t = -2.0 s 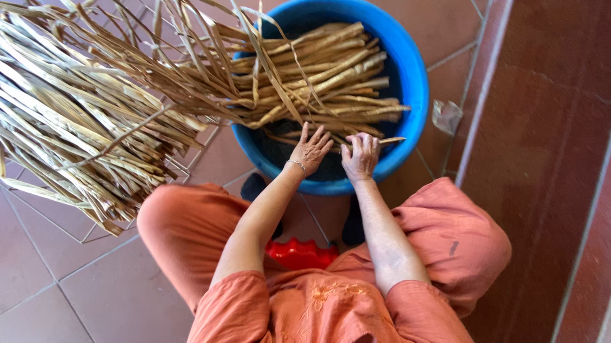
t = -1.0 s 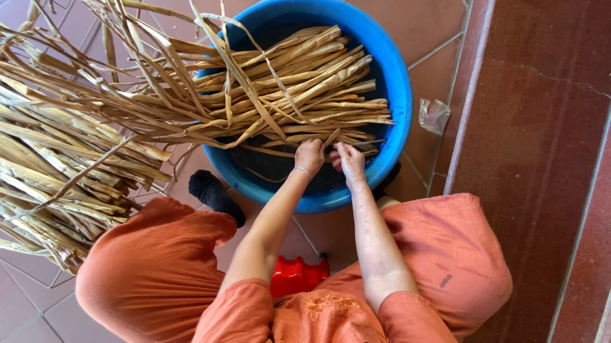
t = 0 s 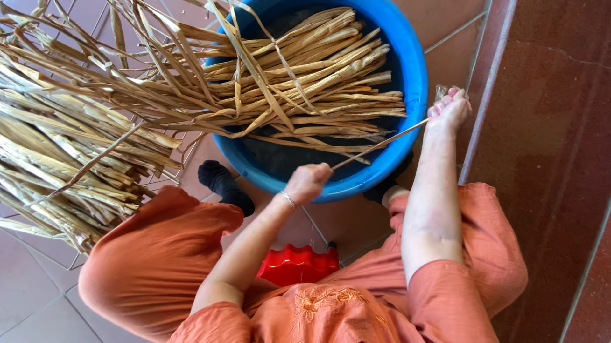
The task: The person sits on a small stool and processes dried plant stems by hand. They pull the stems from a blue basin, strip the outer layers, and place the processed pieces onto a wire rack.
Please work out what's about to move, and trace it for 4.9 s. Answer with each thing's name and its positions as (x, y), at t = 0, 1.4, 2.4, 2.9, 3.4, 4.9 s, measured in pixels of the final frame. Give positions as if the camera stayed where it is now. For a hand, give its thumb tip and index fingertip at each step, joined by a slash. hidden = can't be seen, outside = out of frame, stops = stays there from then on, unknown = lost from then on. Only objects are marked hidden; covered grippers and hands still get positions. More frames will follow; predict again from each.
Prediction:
small bunch of dried stems: (377, 146) (350, 140) (376, 133) (388, 129) (365, 165) (334, 123)
left hand: (331, 172)/(324, 174) (347, 144)/(351, 142) (369, 147)/(360, 150) (332, 166)/(325, 167) (321, 150)/(325, 147) (337, 128)/(329, 135)
right hand: (455, 89)/(446, 90) (357, 123)/(359, 118) (414, 84)/(404, 91) (492, 61)/(480, 68) (423, 96)/(413, 108) (353, 81)/(348, 88)

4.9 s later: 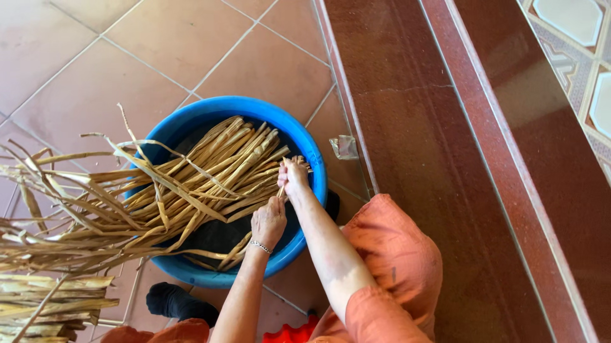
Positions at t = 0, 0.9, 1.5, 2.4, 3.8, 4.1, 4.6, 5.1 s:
small bunch of dried stems: (280, 195) (308, 179) (328, 176) (299, 218) (243, 196) (253, 195) (251, 200) (256, 204)
left hand: (282, 198)/(278, 206) (294, 213)/(289, 218) (265, 235)/(266, 237) (268, 215)/(260, 217) (222, 203)/(217, 194) (234, 212)/(235, 204) (237, 204)/(237, 195) (257, 214)/(250, 198)
right hand: (284, 157)/(283, 164) (340, 108)/(339, 118) (391, 102)/(384, 108) (303, 179)/(303, 181) (261, 209)/(251, 195) (267, 192)/(263, 187) (262, 205)/(256, 194) (268, 204)/(257, 195)

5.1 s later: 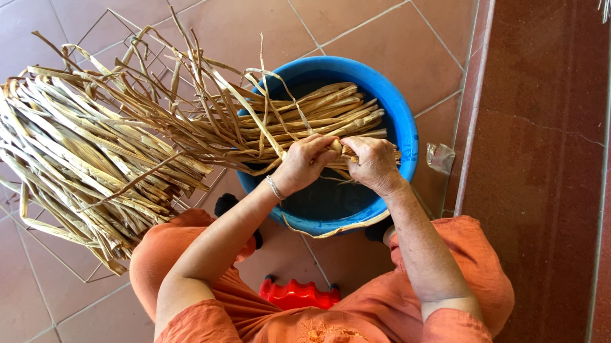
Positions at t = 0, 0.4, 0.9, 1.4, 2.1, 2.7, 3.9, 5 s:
small bunch of dried stems: (337, 147) (335, 145) (369, 130) (335, 141) (337, 141) (342, 151) (375, 145) (406, 147)
left hand: (335, 155)/(335, 140) (333, 143)/(327, 140) (313, 152)/(313, 152) (309, 136)/(316, 122) (321, 137)/(318, 129) (335, 152)/(334, 145) (355, 161)/(348, 132) (378, 166)/(370, 166)
right hand: (346, 153)/(342, 140) (343, 149)/(337, 139) (396, 122)/(397, 120) (344, 151)/(340, 141) (345, 144)/(344, 137) (346, 148)/(345, 142) (395, 111)/(385, 106) (503, 74)/(483, 86)

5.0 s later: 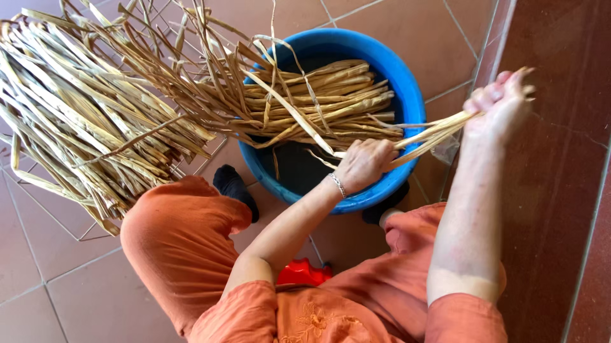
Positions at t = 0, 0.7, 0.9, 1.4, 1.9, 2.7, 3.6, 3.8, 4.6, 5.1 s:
large bundle of tan dried stems: (272, 103) (272, 103) (272, 103) (261, 92) (278, 89) (313, 115) (323, 136) stops
small bunch of dried stems: (420, 140) (411, 150) (389, 181) (380, 179) (385, 196) (328, 179) (381, 156) (378, 149) (339, 115) (340, 118)
left hand: (391, 158)/(383, 157) (266, 157)/(260, 143) (238, 142)/(226, 143) (243, 125)/(230, 123) (254, 95)/(239, 89) (306, 102)/(301, 68) (307, 123)/(292, 105) (269, 91)/(266, 90) (213, 16)/(190, 34) (171, 25)/(176, 27)
right hand: (530, 74)/(507, 85) (496, 84)/(479, 92) (421, 116)/(417, 124) (407, 130)/(407, 130) (425, 149)/(424, 155) (320, 136)/(325, 108) (362, 101)/(366, 91) (357, 97)/(359, 94) (325, 116)/(327, 106) (328, 120)/(330, 111)

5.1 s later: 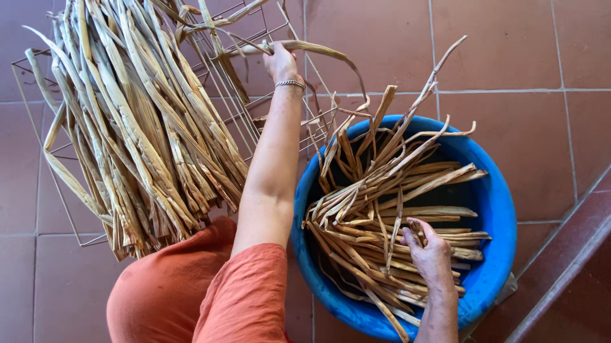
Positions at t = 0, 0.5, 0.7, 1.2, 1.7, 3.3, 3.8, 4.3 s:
small bunch of dried stems: (417, 236) (461, 341) outside outside outside outside hidden hidden
long bent dried stem: (305, 46) (408, 46) (499, 217) outside hidden hidden hidden hidden
left hand: (275, 41)/(280, 43) outside (581, 84)/(563, 108) (497, 332)/(503, 312) (586, 329)/(587, 315) outside (377, 210)/(373, 200) (363, 166)/(355, 151)
right hand: (402, 231)/(409, 219) (451, 268)/(448, 266) (538, 327)/(523, 316) outside outside outside unknown

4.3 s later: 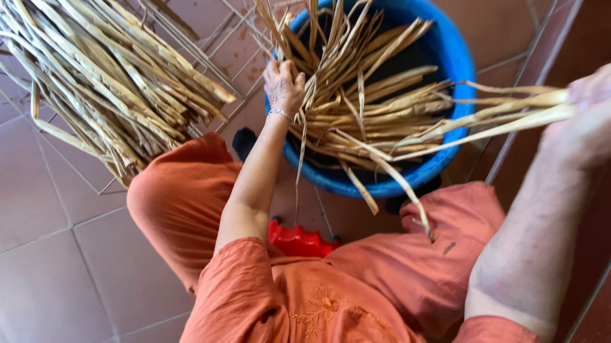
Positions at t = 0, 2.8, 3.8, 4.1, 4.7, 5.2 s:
small bunch of dried stems: hidden hidden (485, 120) (461, 123) (473, 114) (504, 141)
left hand: (304, 74)/(293, 64) (375, 138)/(378, 137) (437, 106)/(437, 94) (468, 79)/(461, 80) (444, 150)/(435, 156) (404, 219)/(393, 219)

